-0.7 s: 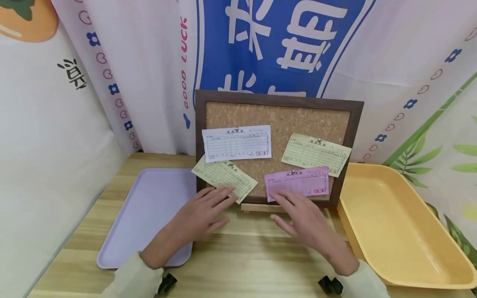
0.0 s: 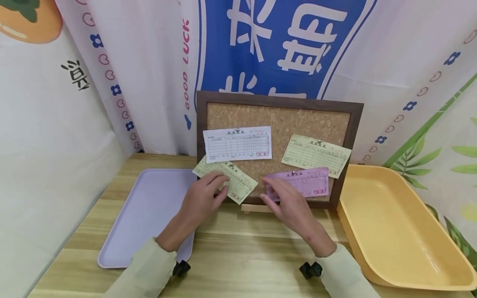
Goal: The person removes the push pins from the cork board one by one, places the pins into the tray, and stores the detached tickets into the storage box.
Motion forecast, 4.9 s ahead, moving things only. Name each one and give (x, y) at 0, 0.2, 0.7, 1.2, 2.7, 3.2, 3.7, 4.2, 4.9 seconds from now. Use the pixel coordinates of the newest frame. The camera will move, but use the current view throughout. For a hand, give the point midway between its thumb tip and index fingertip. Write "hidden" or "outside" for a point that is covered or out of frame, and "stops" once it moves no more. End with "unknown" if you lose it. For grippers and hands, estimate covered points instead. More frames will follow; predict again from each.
pale yellow paper ticket: (227, 176) (227, 176) (227, 176) (233, 182) stops
left hand: (222, 183) (221, 178) (223, 171) (225, 169) stops
right hand: (254, 188) (251, 185) (246, 184) stops

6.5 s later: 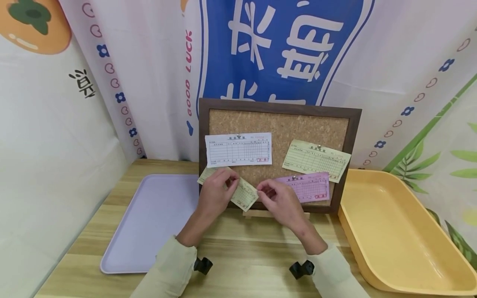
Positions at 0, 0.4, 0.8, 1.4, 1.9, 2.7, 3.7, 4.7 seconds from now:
pale yellow paper ticket: (238, 190) (238, 190) (249, 197) (300, 201) (335, 201) (366, 206) (387, 256) (387, 256)
small metal push pin: (238, 178) (234, 186) (220, 199) (196, 208) (185, 212) (183, 216) (184, 227) hidden
left hand: (231, 179) (227, 189) (212, 200) (190, 209) (180, 212) (176, 216) (173, 216) (192, 200)
right hand: (251, 192) (258, 195) (271, 202) (324, 209) (364, 215) (396, 222) (393, 225) (325, 220)

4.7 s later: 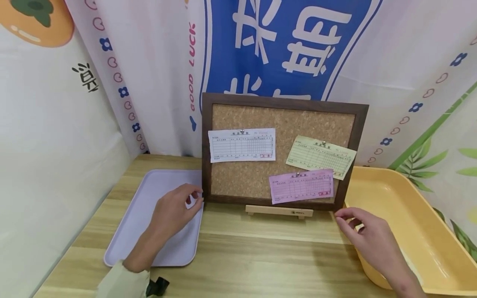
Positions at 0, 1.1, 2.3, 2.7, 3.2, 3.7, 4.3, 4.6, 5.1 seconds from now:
left hand: (194, 196) (208, 151) (233, 136) (236, 133) stops
right hand: (329, 218) (266, 178) (261, 134) (262, 134) (261, 136) (258, 137) (258, 136) (257, 137) (252, 140)

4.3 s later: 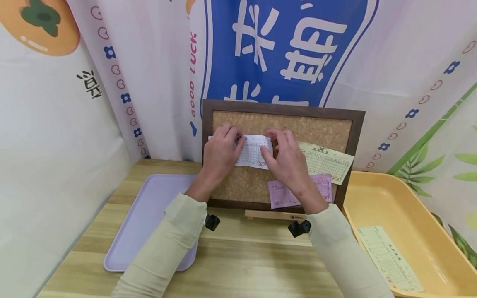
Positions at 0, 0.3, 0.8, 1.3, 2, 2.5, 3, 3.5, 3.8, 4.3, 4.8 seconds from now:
right hand: (257, 141) (256, 141) (252, 145) (257, 143) (257, 145) (256, 145) (257, 146) (257, 146) (257, 146) (257, 148) (260, 150)

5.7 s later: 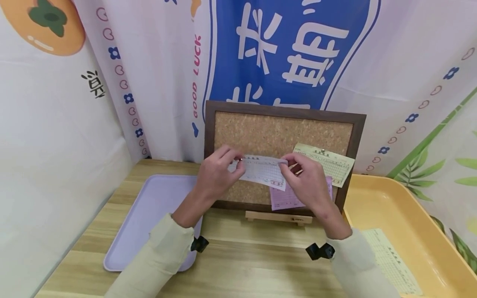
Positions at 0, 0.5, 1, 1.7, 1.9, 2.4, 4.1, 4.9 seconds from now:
white paper ticket: (256, 170) (272, 181) (295, 190) (330, 205) (338, 209) (364, 216) (370, 244) (370, 244)
small metal push pin: (241, 160) (221, 173) (201, 184) (176, 193) (172, 195) (169, 201) (174, 220) (174, 220)
left hand: (235, 160) (214, 173) (192, 184) (169, 195) (164, 198) (161, 204) (166, 210) (219, 205)
right hand: (274, 164) (292, 176) (316, 187) (351, 196) (362, 199) (396, 212) (407, 230) (362, 207)

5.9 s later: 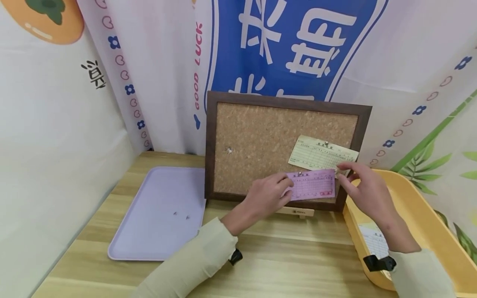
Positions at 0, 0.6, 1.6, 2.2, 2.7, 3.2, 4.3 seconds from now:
left hand: (285, 189) (293, 175) (293, 174) (294, 174) (295, 174) (295, 175) (300, 177)
right hand: (330, 173) (325, 172) (324, 179) (322, 182) (322, 185) stops

